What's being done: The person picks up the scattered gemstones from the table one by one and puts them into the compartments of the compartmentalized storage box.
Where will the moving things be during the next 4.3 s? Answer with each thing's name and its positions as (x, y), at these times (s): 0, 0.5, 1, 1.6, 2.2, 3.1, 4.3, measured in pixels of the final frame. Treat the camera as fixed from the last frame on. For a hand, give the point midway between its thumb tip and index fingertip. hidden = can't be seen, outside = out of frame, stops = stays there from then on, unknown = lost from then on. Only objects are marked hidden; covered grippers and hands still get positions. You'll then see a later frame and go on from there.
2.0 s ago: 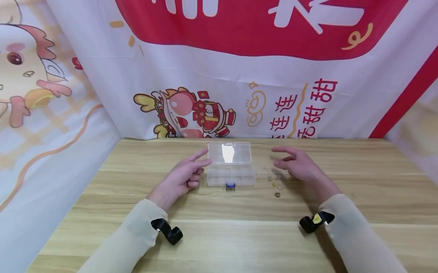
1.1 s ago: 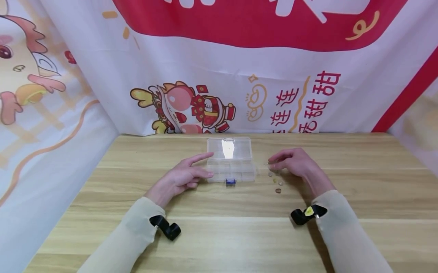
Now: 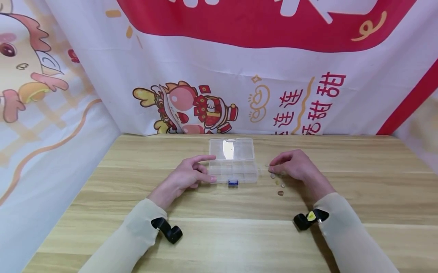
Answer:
small clear gemstone: (270, 168) (270, 168) (271, 168) (273, 164) (274, 161) (268, 154) (256, 156)
right hand: (265, 167) (265, 167) (267, 167) (270, 162) (270, 160) (265, 152) (254, 155)

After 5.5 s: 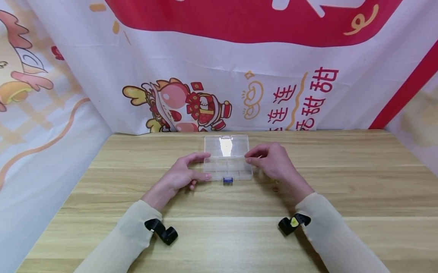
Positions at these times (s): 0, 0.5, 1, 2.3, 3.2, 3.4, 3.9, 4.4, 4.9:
right hand: (243, 158) (243, 159) (242, 162) (241, 163) (242, 160) (250, 153) (258, 158) (259, 162) (260, 163)

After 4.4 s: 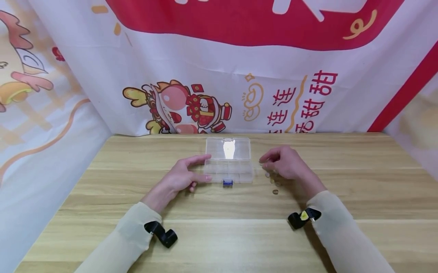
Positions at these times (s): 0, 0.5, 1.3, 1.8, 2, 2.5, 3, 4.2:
small pale translucent gemstone: (261, 165) (261, 165) (260, 166) (259, 161) (260, 158) (258, 152) (253, 153) (238, 161)
right hand: (259, 164) (260, 165) (257, 165) (256, 160) (257, 155) (255, 151) (249, 153) (235, 163)

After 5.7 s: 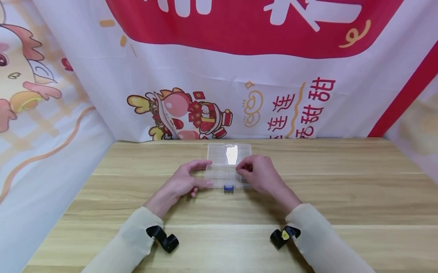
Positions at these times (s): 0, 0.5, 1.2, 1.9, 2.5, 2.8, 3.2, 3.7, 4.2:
right hand: (234, 171) (234, 171) (234, 171) (233, 171) (234, 171) (234, 171) (237, 166) (250, 163) (259, 170)

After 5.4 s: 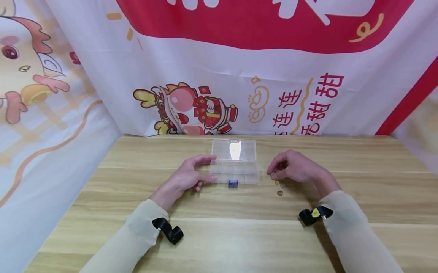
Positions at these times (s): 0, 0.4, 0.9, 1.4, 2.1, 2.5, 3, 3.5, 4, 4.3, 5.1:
small gray-brown gemstone: (270, 174) (269, 173) (265, 161) (257, 154) (247, 153) (241, 155) (235, 158) (233, 160) (232, 163) stops
right hand: (266, 175) (267, 173) (262, 161) (255, 154) (244, 153) (237, 155) (231, 158) (230, 161) (229, 164) stops

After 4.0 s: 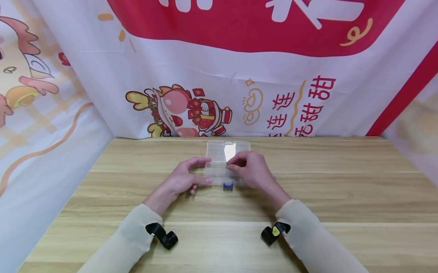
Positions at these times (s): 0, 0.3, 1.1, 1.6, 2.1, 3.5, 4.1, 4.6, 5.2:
right hand: (224, 166) (224, 167) (224, 169) (223, 169) (224, 169) (226, 165) (245, 159) (264, 164) (273, 173)

